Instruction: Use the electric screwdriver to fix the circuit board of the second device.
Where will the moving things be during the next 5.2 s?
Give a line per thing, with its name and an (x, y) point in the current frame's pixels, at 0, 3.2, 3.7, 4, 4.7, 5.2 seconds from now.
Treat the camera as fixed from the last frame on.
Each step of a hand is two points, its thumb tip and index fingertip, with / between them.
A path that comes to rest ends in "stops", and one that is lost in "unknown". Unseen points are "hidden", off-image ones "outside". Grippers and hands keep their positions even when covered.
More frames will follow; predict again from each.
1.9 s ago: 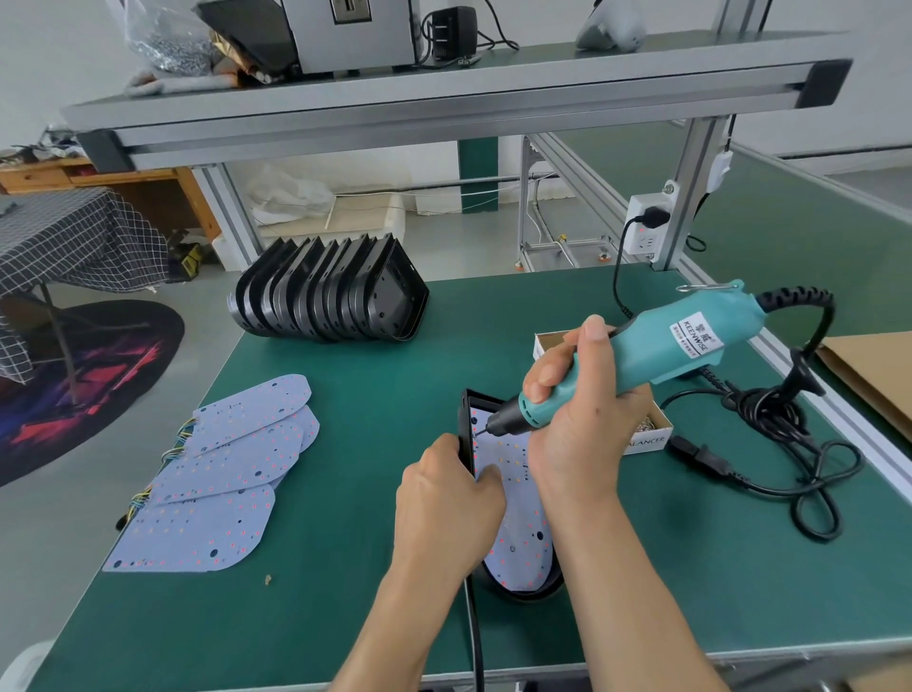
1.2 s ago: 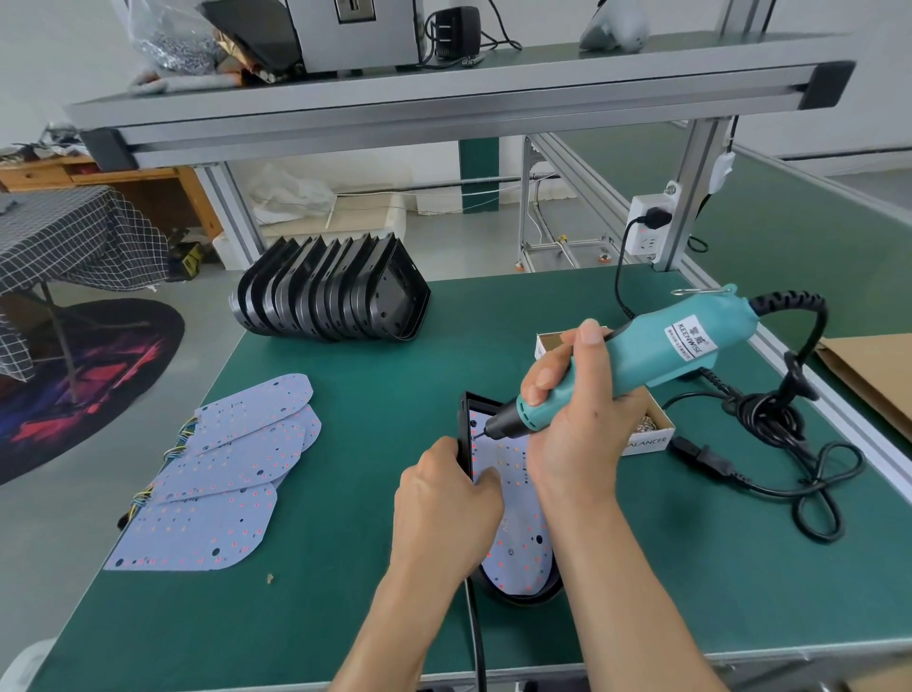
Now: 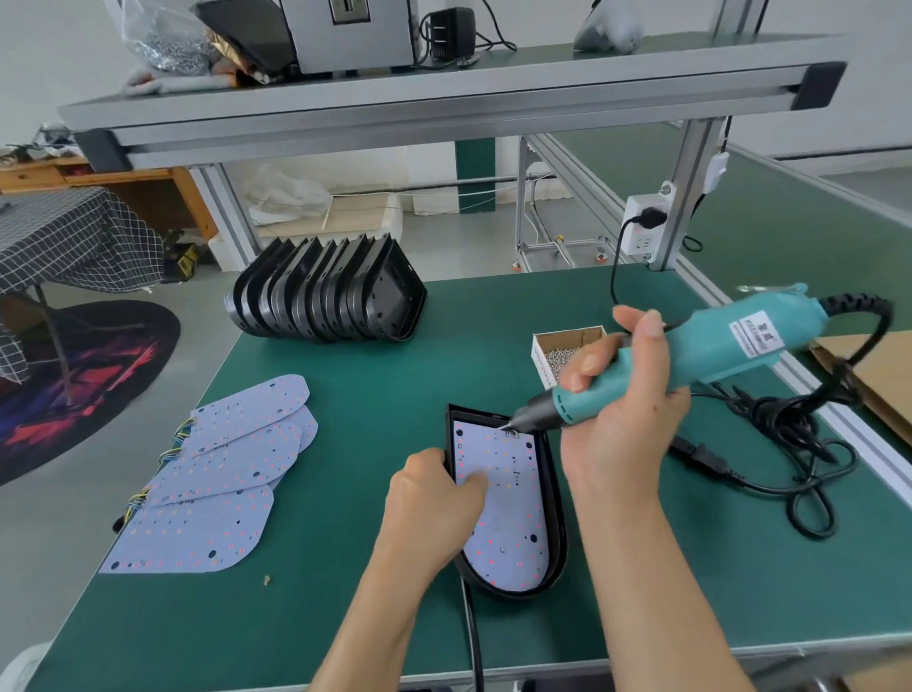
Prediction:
teal electric screwdriver: (681, 357) (743, 414) (690, 395) (688, 390) stops
left hand: (476, 469)/(452, 491) (479, 424)/(474, 416) (481, 475)/(451, 481) (483, 471)/(452, 475) (488, 466)/(457, 469) (492, 468)/(464, 470)
right hand: (636, 313)/(610, 320) (740, 365)/(716, 379) (658, 358)/(638, 374) (654, 352)/(634, 368) (653, 354)/(633, 370) (648, 350)/(627, 375)

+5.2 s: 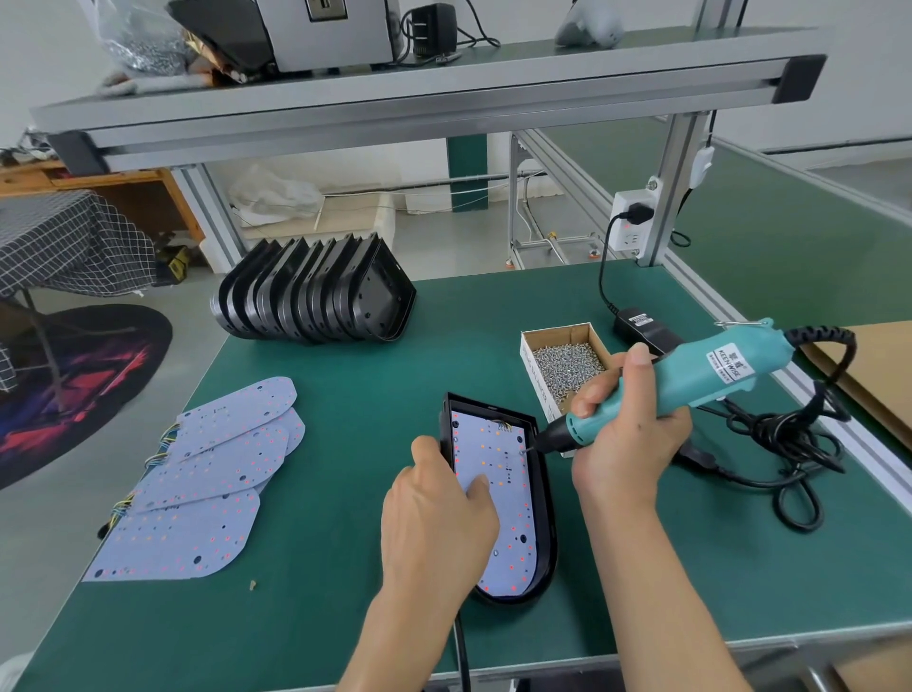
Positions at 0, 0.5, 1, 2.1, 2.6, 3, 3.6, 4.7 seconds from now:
teal electric screwdriver: (671, 381) (671, 383) (671, 381) (601, 406) (545, 466) (548, 470) (585, 505) (585, 505)
black casing with fitted circuit board: (500, 498) (501, 498) (501, 498) (473, 504) (430, 489) (429, 464) (251, 249) (503, 452)
left hand: (477, 467)/(449, 470) (478, 466)/(450, 469) (477, 467)/(449, 466) (452, 478)/(425, 483) (406, 472)/(394, 462) (406, 445)/(393, 428) (227, 260)/(252, 241) (486, 449)/(485, 434)
right hand: (630, 346)/(609, 372) (628, 348)/(615, 382) (626, 350)/(616, 380) (580, 363)/(576, 391) (527, 479)/(561, 462) (538, 482)/(563, 454) (467, 653)/outside (635, 368)/(537, 363)

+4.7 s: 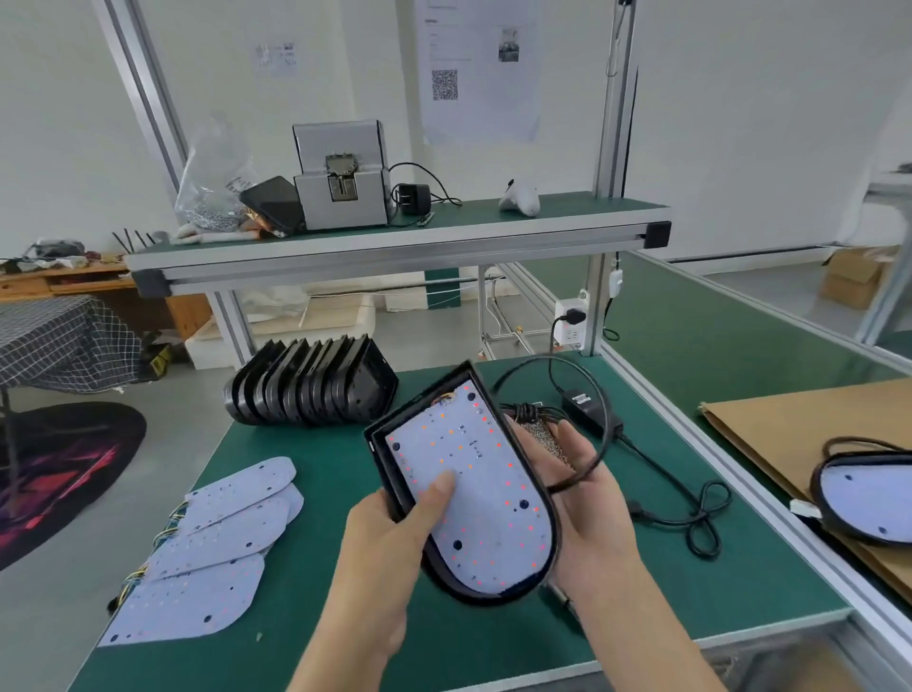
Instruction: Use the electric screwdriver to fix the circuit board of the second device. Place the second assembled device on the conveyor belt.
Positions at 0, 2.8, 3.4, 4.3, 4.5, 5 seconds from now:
black casing with fitted circuit board: (467, 485) outside outside hidden hidden hidden
left hand: (455, 477)/(455, 473) (705, 557)/(726, 553) (518, 538)/(539, 533) (384, 522)/(378, 562) (377, 523)/(377, 557) (380, 530)/(381, 559)
right hand: (552, 425)/(490, 426) outside outside (404, 539)/(397, 545) (391, 497)/(384, 509) (355, 412)/(363, 408)

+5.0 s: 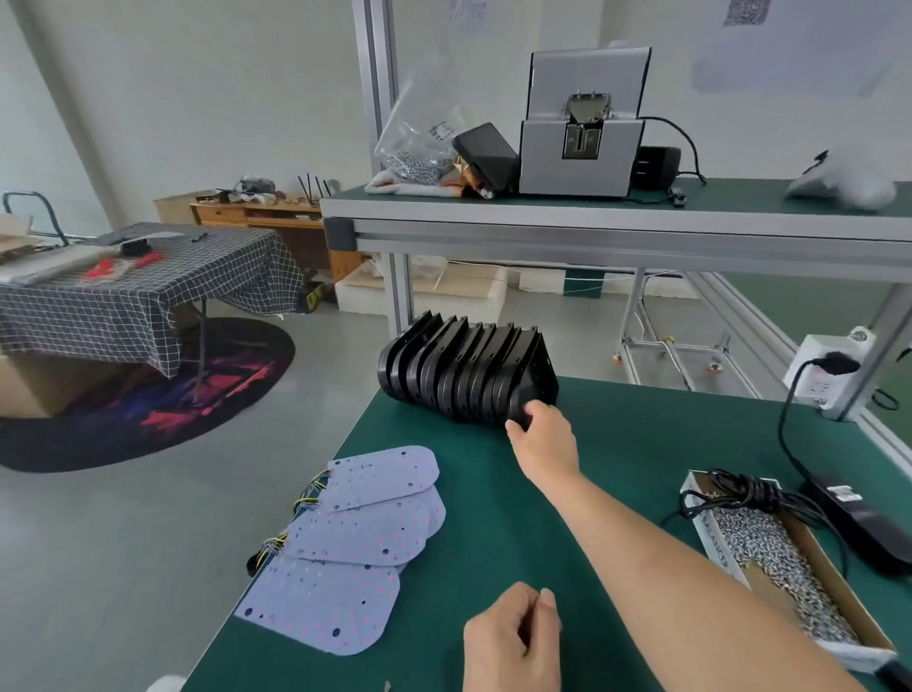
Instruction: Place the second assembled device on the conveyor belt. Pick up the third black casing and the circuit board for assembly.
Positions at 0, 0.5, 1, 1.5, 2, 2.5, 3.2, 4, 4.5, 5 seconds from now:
empty black plastic casing: (534, 378) (572, 391) (592, 589) (569, 560) hidden hidden (580, 619) stops
white circuit board with cable: (380, 475) (380, 475) (380, 475) (380, 475) (401, 467) (406, 463) (379, 452) (673, 283) (865, 387) (668, 619)
left hand: (540, 598)/(540, 643) (543, 593)/(543, 647) (514, 584)/(515, 630) (354, 556)/(358, 553) (374, 545)/(341, 510) (371, 547)/(342, 508) (372, 549)/(342, 534) (276, 515)/(247, 554) (157, 497)/(172, 542) (555, 441)/(550, 502)
right hand: (513, 420)/(521, 416) (565, 429)/(577, 442) outside (490, 631)/(501, 619) (319, 465)/(317, 465) (313, 471)/(317, 475) (294, 407)/(309, 415) outside/(672, 34) outside (589, 496)/(568, 502)

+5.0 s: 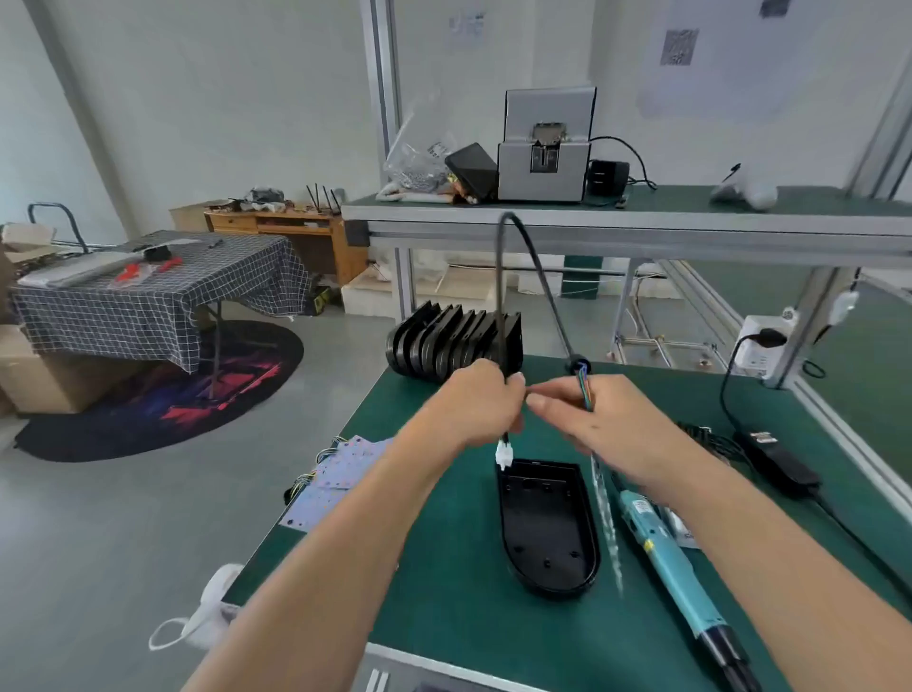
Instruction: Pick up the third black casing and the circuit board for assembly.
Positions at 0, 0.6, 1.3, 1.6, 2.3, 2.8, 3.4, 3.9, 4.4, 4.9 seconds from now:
empty black plastic casing: (547, 525) (547, 525) (546, 511) (552, 510) (552, 512) (542, 500) (546, 501) (562, 502) (676, 323) (574, 405)
white circuit board with cable: (606, 514) (617, 521) (616, 546) (614, 534) (613, 543) (635, 579) (634, 593) (652, 590) (705, 447) (648, 517)
left hand: (517, 377)/(514, 421) (578, 389)/(548, 400) (509, 475)/(501, 470) (513, 467)/(505, 470) (518, 474)/(506, 476) (511, 471)/(509, 470) (486, 447)/(505, 457) (510, 468)/(528, 456) (510, 554)/(480, 568) (545, 358)/(575, 367)
right hand: (532, 400)/(520, 406) (558, 409)/(567, 438) (578, 430)/(561, 435) (583, 418)/(566, 420) (574, 430)/(556, 433) (569, 443)/(582, 464) (576, 457)/(571, 441) (586, 455)/(571, 448) (698, 319)/(692, 326) (605, 366)/(594, 376)

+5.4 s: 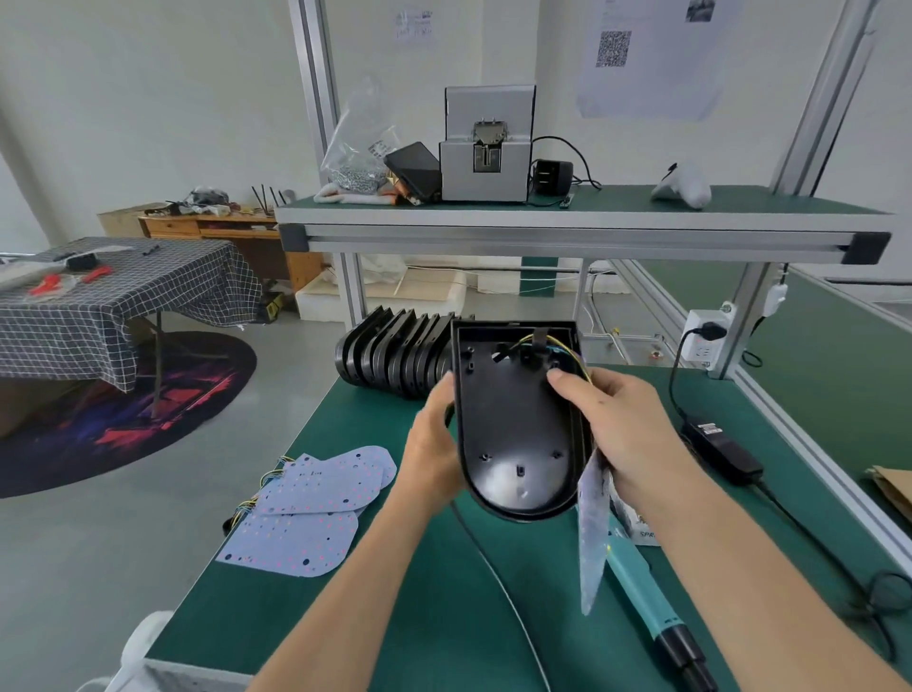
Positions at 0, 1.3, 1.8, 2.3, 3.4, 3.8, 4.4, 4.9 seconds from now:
empty black plastic casing: (520, 419) (496, 476) (491, 468) (494, 472) (494, 463) (500, 460) (497, 469) (504, 471)
white circuit board with cable: (593, 525) (556, 579) (540, 573) (540, 569) (534, 557) stops
left hand: (479, 406)/(474, 393) (454, 400)/(442, 453) (447, 401)/(471, 437) (466, 417)/(480, 408) (467, 415)/(457, 390) (470, 411)/(465, 388) (468, 414)/(458, 387) (477, 423)/(472, 398)
right hand: (550, 376)/(540, 390) (515, 407)/(527, 403) (496, 412)/(504, 404) (486, 419)/(494, 427) (484, 408)/(479, 406) (497, 402)/(496, 409) (492, 411)/(486, 414) (496, 416)/(496, 426)

